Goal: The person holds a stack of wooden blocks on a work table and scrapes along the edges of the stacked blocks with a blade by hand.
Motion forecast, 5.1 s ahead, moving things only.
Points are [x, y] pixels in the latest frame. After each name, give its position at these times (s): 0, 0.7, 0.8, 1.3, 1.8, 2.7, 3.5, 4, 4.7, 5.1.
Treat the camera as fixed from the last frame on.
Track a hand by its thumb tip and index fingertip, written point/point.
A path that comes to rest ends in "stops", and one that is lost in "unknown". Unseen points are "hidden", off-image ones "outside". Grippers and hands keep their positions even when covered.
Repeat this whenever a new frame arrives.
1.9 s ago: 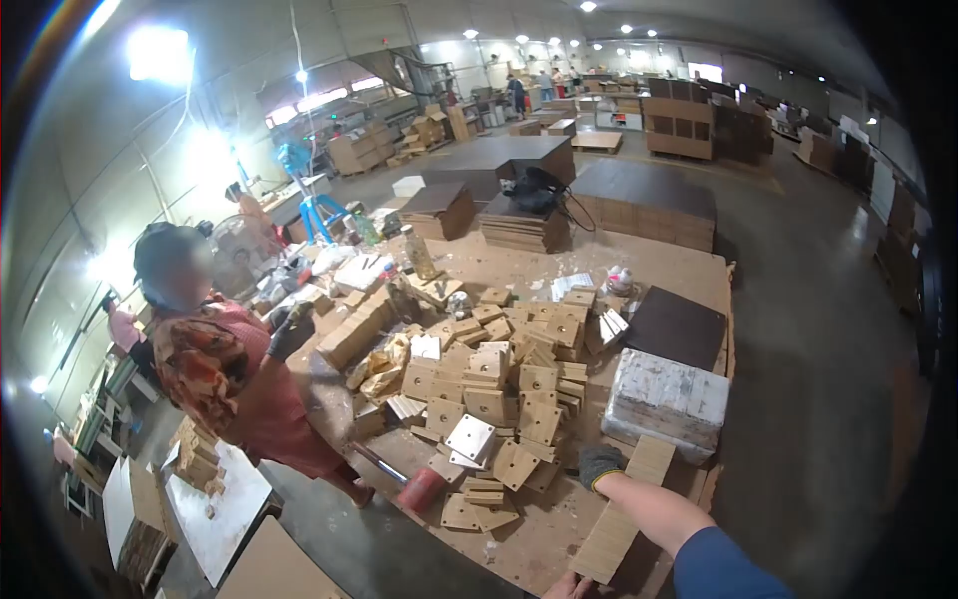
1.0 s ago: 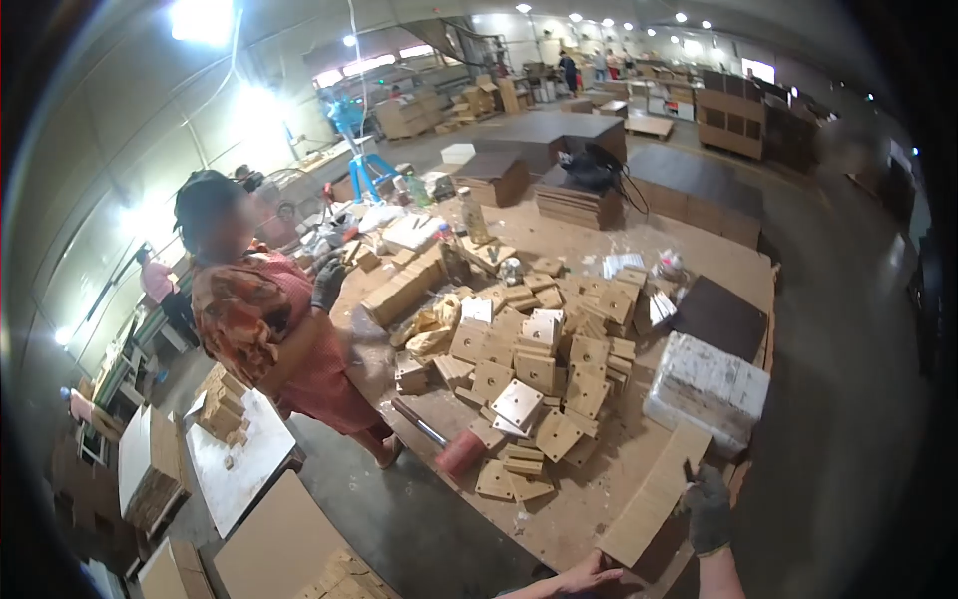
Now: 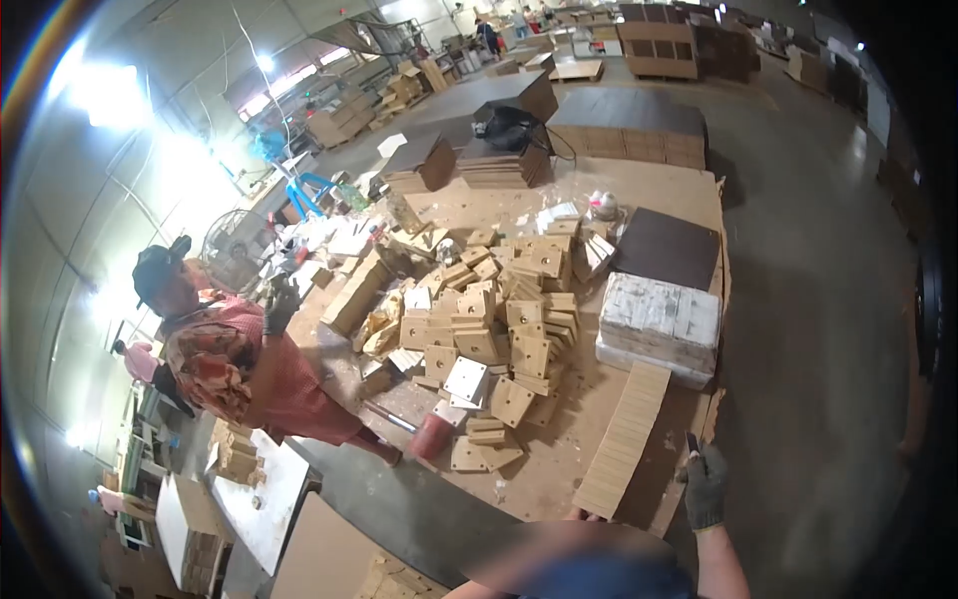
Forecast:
metal scraper blade: [693, 445] [687, 419] [682, 413] [675, 382] hidden hidden [673, 376] [669, 382] [665, 383] [652, 409]
left hand: [595, 514]/[590, 495] [587, 517]/[584, 481] [596, 516]/[609, 470] [599, 503]/[618, 454] stops
right hand: [693, 454]/[686, 447] [688, 426]/[693, 419] [685, 414]/[688, 406] [680, 391]/[683, 383] [688, 389]/[693, 378] [671, 382]/[668, 367] [677, 393]/[673, 383] [672, 412]/[671, 406] [672, 405]/[668, 395] [661, 438]/[657, 426]

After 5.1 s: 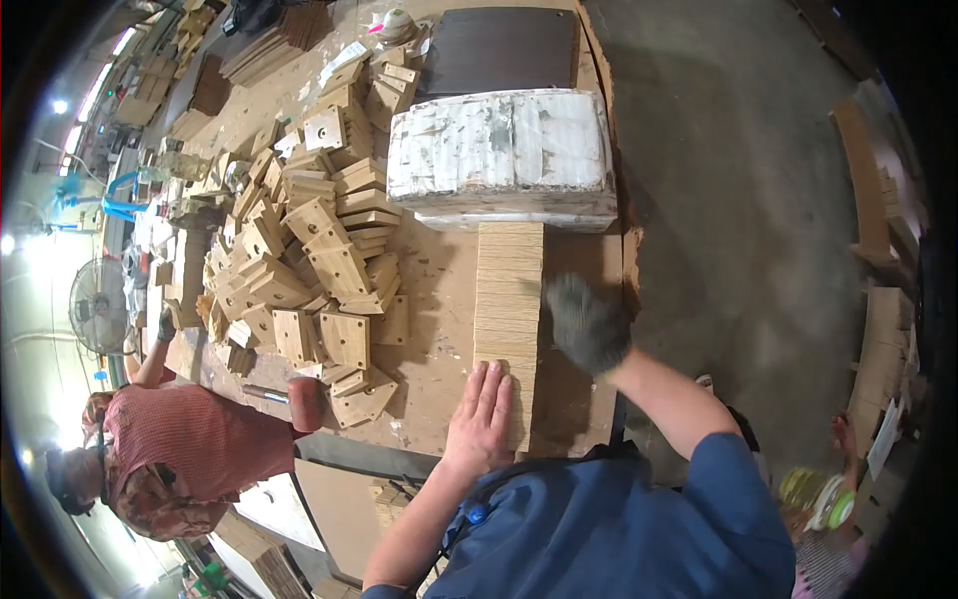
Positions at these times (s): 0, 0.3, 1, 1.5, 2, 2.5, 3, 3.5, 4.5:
metal scraper blade: [533, 288] [552, 263] [547, 312] [541, 351] [544, 376] [552, 349] [559, 355] [573, 337] [576, 338]
left hand: [508, 438]/[505, 376] [510, 436]/[505, 375] [514, 436]/[503, 383] [514, 454]/[502, 390] [513, 434]/[505, 378] [517, 444]/[504, 381] [529, 446]/[506, 381] [529, 455]/[500, 373] [492, 456]/[449, 403]
right hand: [561, 327]/[550, 311] [564, 309]/[556, 292] [567, 386]/[565, 379] [547, 371]/[549, 360] [542, 387]/[547, 376] [556, 374]/[562, 366] [561, 380]/[565, 376] [576, 364]/[575, 357] [572, 361]/[572, 355]

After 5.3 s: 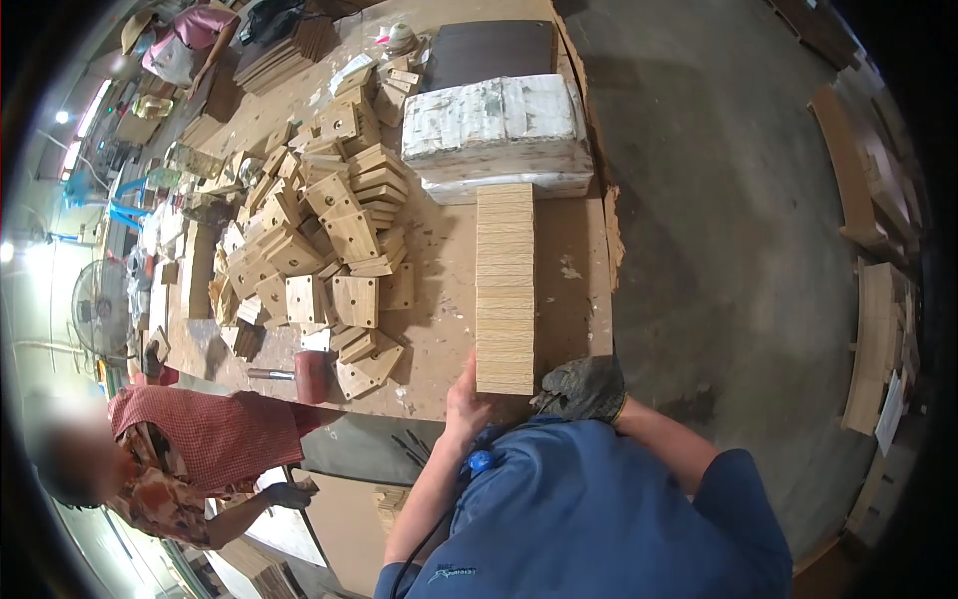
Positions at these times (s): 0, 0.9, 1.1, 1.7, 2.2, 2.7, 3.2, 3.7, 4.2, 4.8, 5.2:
metal scraper blade: hidden hidden hidden hidden hidden [552, 387] [549, 199] [531, 182] [533, 180] [536, 183] [539, 191]
left hand: [502, 388]/[481, 345] [495, 387]/[488, 354] [494, 386]/[486, 352] [506, 386]/[485, 338] [506, 384]/[489, 338] [501, 390]/[473, 344] [517, 396]/[496, 338] [510, 371]/[497, 321] [518, 374]/[497, 319] [513, 377]/[496, 322] [510, 379]/[495, 323]
right hand: [538, 403]/[551, 390] [532, 393]/[542, 379] [535, 393]/[543, 375] [533, 393]/[538, 357] [532, 394]/[536, 357] [554, 383]/[560, 340] [566, 219]/[562, 208] [552, 198]/[547, 185] [548, 195]/[545, 187] [549, 209]/[540, 195] [553, 219]/[544, 198]

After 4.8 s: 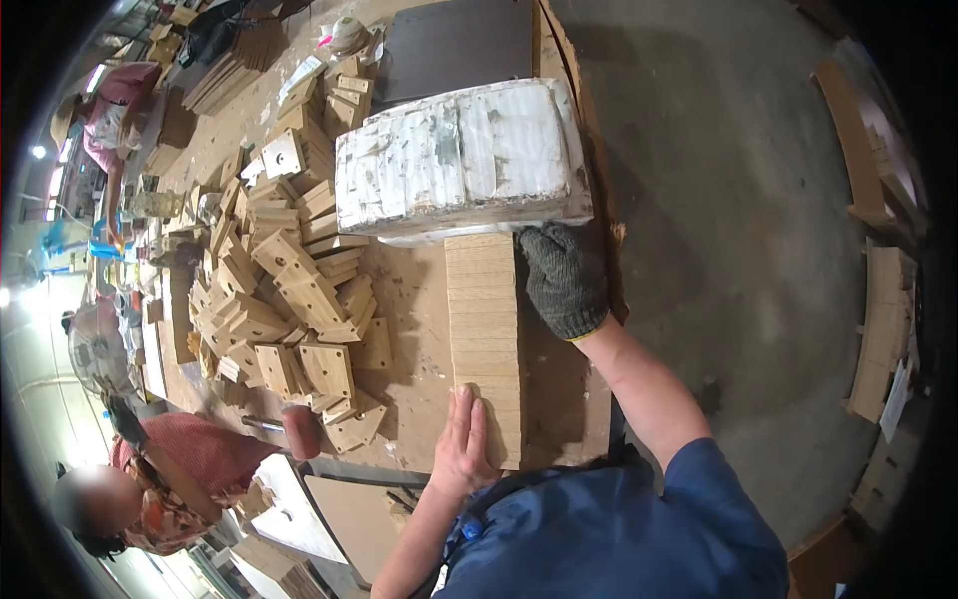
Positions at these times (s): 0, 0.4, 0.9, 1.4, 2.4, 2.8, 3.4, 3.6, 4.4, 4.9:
metal scraper blade: [518, 232] [522, 243] [532, 339] [513, 401] [509, 433] [514, 392] [520, 331] [528, 310] [514, 386] [514, 423]
right hand: [535, 265]/[523, 249] [541, 277]/[529, 254] [552, 341]/[540, 327] [545, 377]/[530, 363] [533, 408]/[525, 396] [528, 282]/[521, 265] [540, 337]/[526, 318] [552, 338]/[537, 321] [542, 386]/[526, 370] [539, 395]/[528, 379]

